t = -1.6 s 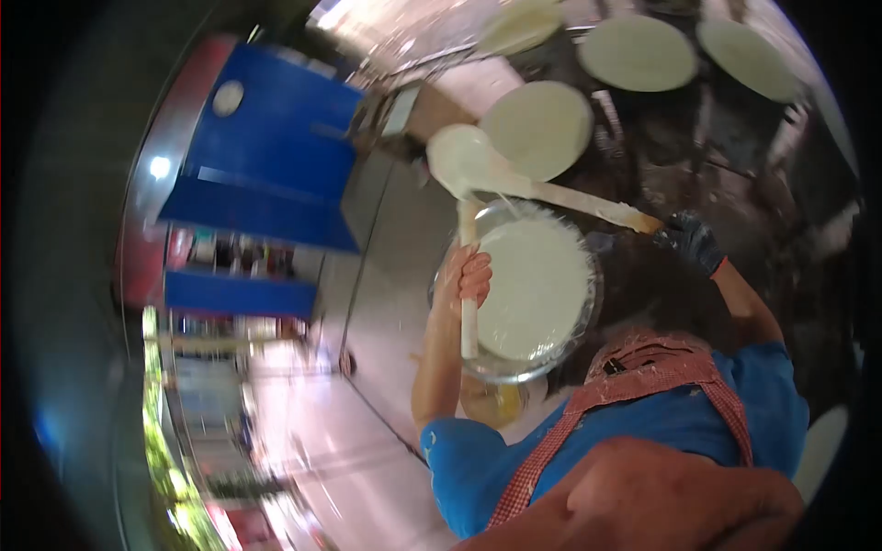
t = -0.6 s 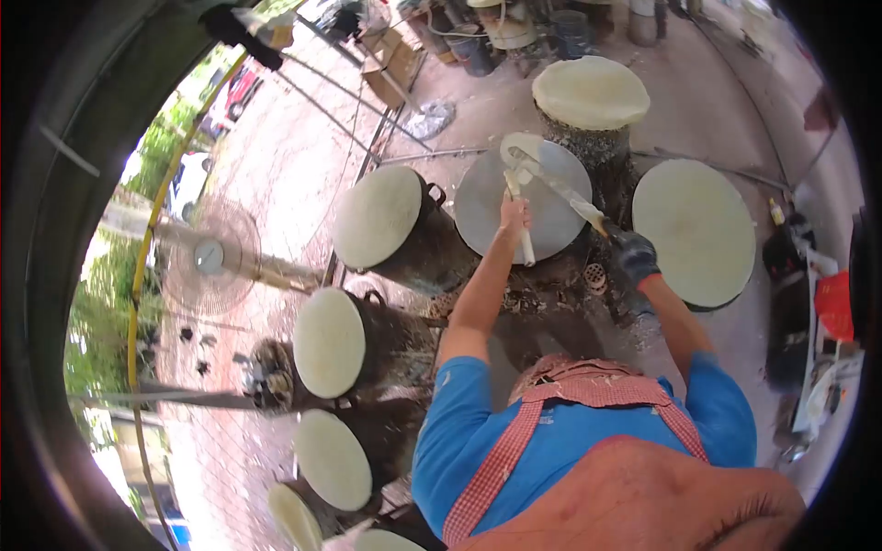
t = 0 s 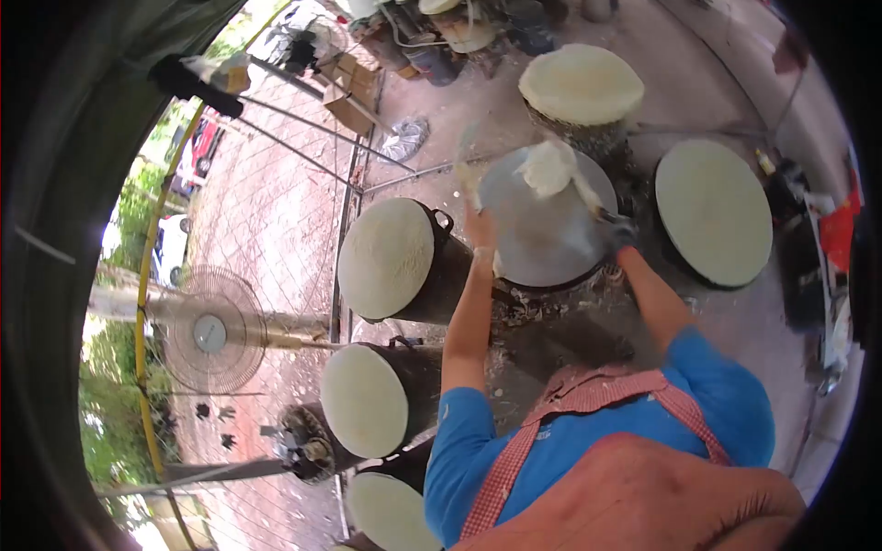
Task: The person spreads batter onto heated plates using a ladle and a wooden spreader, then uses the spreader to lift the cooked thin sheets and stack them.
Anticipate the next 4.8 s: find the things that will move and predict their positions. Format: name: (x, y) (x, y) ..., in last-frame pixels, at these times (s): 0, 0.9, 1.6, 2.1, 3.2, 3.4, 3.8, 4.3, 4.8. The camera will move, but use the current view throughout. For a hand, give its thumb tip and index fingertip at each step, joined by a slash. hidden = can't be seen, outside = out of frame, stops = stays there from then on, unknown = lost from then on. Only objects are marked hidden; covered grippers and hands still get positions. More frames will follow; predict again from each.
ladle with wooden handle: (471, 193) (479, 304) (493, 347) (501, 381) (507, 415) (497, 421) (477, 420) (468, 441) (488, 415)
long flat wooden spreader: (584, 190) (551, 219) (538, 213) (544, 213) (515, 234) (595, 245) (556, 294) (560, 281) (606, 242)
left hand: (489, 211)/(466, 188) (494, 332)/(474, 306) (515, 364)/(492, 351) (526, 388)/(502, 380) (533, 418)/(507, 416) (520, 432)/(496, 426) (491, 431)/(475, 415) (473, 467)/(480, 475) (489, 440)/(497, 451)
right hand: (597, 219)/(599, 215) (589, 236)/(585, 229) (599, 223)/(587, 219) (603, 202)/(590, 203) (572, 196)/(564, 201) (653, 204)/(651, 208) (610, 329)/(610, 326) (600, 313)/(604, 307) (634, 275)/(633, 270)

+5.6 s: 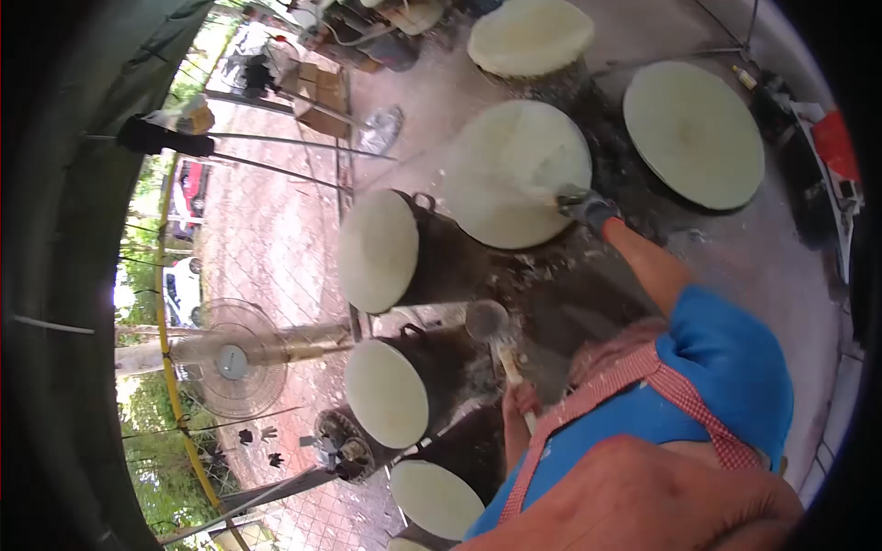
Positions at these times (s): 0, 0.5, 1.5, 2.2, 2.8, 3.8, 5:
ladle with wooden handle: (507, 362) (489, 371) (520, 230) (578, 330) (679, 324) (665, 353) (602, 322)
long flat wooden spreader: (524, 193) (558, 178) (557, 210) (625, 227) (774, 259) (732, 144) outside
thin round cooked sheet: (693, 134) (693, 134) (693, 134) (693, 134) (693, 134) (693, 134) (716, 47)
left hand: (512, 380)/(517, 394) (493, 389)/(497, 399) (531, 227)/(530, 236) (577, 330)/(573, 351) (673, 328)/(678, 334) (661, 362)/(660, 377) (599, 329)/(596, 343)
right hand: (574, 191)/(574, 185) (603, 208)/(600, 207) (610, 243)/(607, 235) (684, 297)/(689, 282) (789, 333)/(798, 318) (739, 199)/(737, 195) (737, 13)/(740, 10)

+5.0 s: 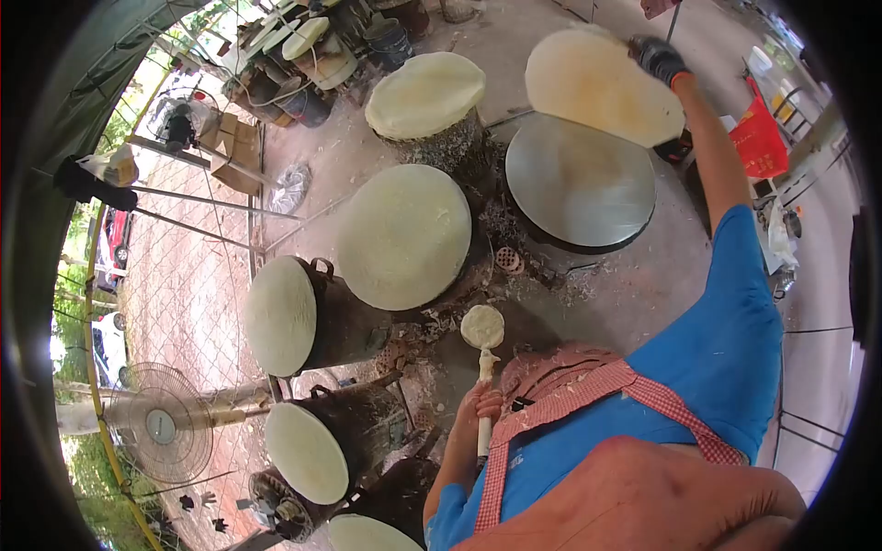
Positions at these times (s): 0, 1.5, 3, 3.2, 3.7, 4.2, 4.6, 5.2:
ladle with wooden handle: (485, 372) (466, 335) (651, 520) (654, 502) hidden outside (607, 536) (592, 159)
long flat wooden spreader: (604, 34) (496, 89) (605, 538) (615, 538) outside outside (604, 465) (652, 164)
thin round cooked sheet: (601, 88) (436, 91) stops
left hand: (484, 379)/(482, 392) (474, 346)/(480, 362) (650, 515)/(650, 515) (652, 499)/(653, 499) unknown
right hand: (627, 48)/(632, 44) (514, 95)/(518, 94) (583, 532)/(571, 535) (600, 533)/(587, 532) outside (619, 531)/(613, 528) (646, 413)/(637, 409) (695, 215)/(689, 194)

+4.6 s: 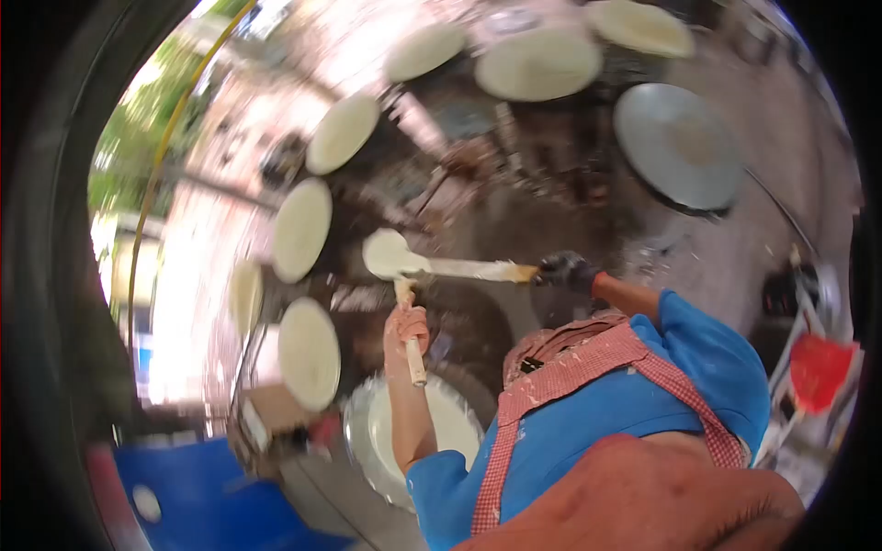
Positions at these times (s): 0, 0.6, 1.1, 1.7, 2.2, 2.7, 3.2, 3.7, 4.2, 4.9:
ladle with wooden handle: (405, 300) (682, 115) (668, 70) (584, 129) (585, 133) (584, 141) (546, 179) (528, 198) (524, 215) (486, 216)
long flat wooden spreader: (475, 270) (719, 155) (722, 156) (675, 130) (721, 158) (688, 124) (665, 141) (667, 160) (683, 172) (696, 203)
left hand: (401, 302)/(406, 304) (684, 132)/(681, 121) (666, 94)/(664, 65) (574, 150)/(581, 122) (575, 154)/(582, 126) (578, 165)/(578, 138) (553, 202)/(541, 181) (539, 214)/(522, 197) (539, 230)/(521, 215) (490, 226)/(488, 226)
right hand: (540, 278)/(540, 274) (722, 224)/(731, 209) (713, 195)/(717, 207) (694, 202)/(701, 201) (715, 196)/(710, 192) (719, 168)/(714, 164) (711, 181)/(705, 180) (721, 185)/(716, 184) (739, 181)/(731, 177) (683, 279)/(694, 269)

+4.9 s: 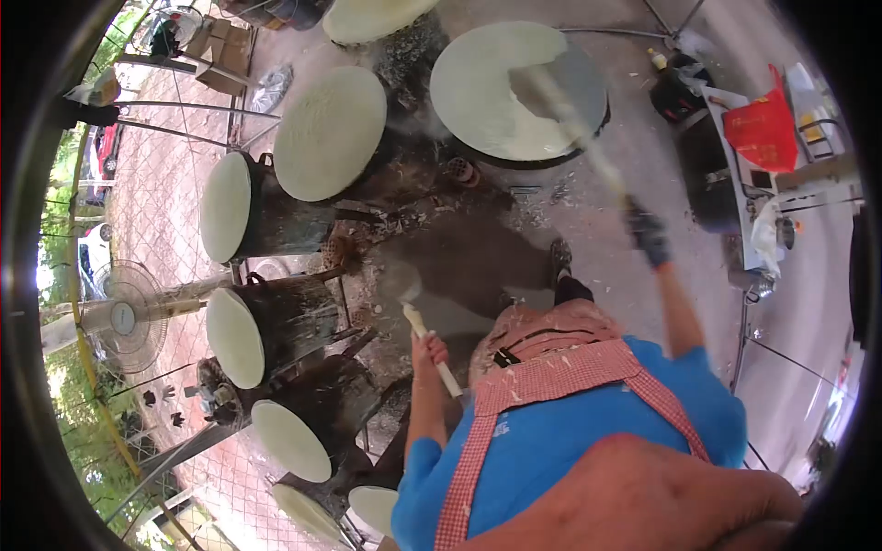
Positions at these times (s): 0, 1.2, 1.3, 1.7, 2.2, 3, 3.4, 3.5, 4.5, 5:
ladle with wooden handle: (418, 326) (481, 288) (487, 280) (487, 289) (453, 305) (465, 167) (477, 189) (468, 222) (464, 474) (491, 472)
long flat wooden spreader: (582, 135) (582, 101) (560, 153) (578, 41) (545, 126) (599, 109) (549, 147) (531, 165) (404, 483) (428, 520)
thin round cooked sheet: (375, 508) (375, 508) (375, 508) (375, 508) (375, 508) (375, 508) (375, 508) (375, 508) (375, 508) (385, 539)
left hand: (429, 332)/(427, 332) (480, 310)/(481, 327) (486, 302)/(486, 319) (490, 314)/(489, 328) (455, 317)/(454, 331) (473, 171)/(472, 180) (491, 203)/(492, 213) (472, 233)/(473, 238) (469, 473)/(473, 470) (499, 468)/(509, 464)
right hand: (626, 217)/(627, 198) (607, 143)/(610, 140) (604, 178)/(606, 170) (604, 77)/(598, 84) (585, 177)/(581, 165) (634, 153)/(631, 140) (604, 211)/(603, 192) (590, 221)/(592, 200) (388, 447)/(382, 446) (398, 509)/(397, 512)

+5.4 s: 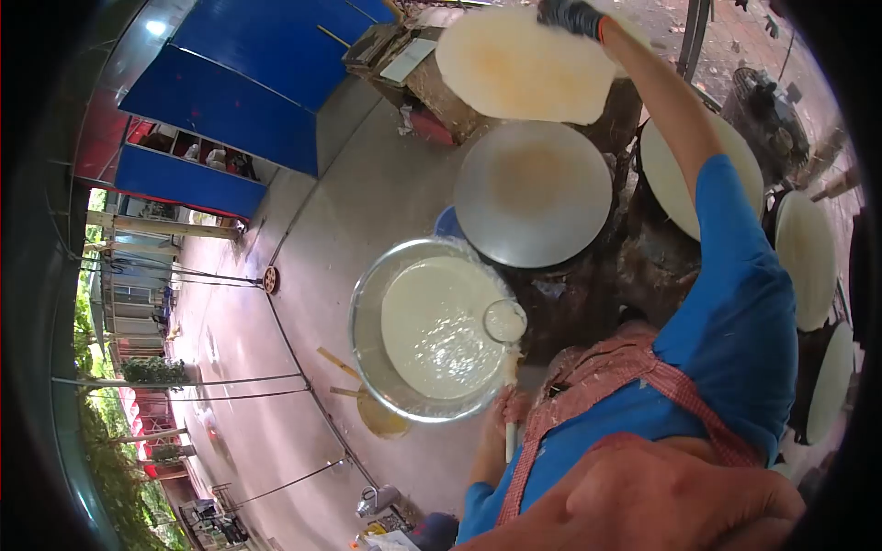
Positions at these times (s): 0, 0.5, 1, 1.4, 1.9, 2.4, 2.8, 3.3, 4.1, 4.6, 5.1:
ladle with wooden handle: (511, 368) (544, 309) (549, 301) (500, 351) (466, 376) (272, 427) (311, 413) (460, 353) (494, 175) (452, 192) (463, 297)
long flat wooden spreader: (512, 130) (517, 35) (515, 37) (552, 95) (470, 326) (343, 309) (372, 322) (535, 316) (592, 174) (530, 162) (577, 175)
thin round cooked sheet: (525, 66) (595, 37) (589, 45) stops
left hand: (507, 387)/(510, 393) (545, 327)/(553, 333) (547, 317)/(559, 322) (509, 367)/(516, 361) (474, 375)/(474, 376) (282, 432)/(288, 432) (325, 422)/(335, 438) (451, 354)/(467, 359) (504, 199)/(488, 177) (469, 227)/(446, 200) (471, 328)/(455, 303)
right hand: (538, 24)/(548, 27) (650, 44)/(649, 50) (631, 66)/(632, 71) (588, 110)/(585, 102) (508, 302)/(514, 292) (428, 303)/(421, 280) (472, 331)/(469, 317) (598, 344)/(602, 335) (636, 232)/(634, 219) (566, 200)/(569, 194) (598, 205)/(590, 203)

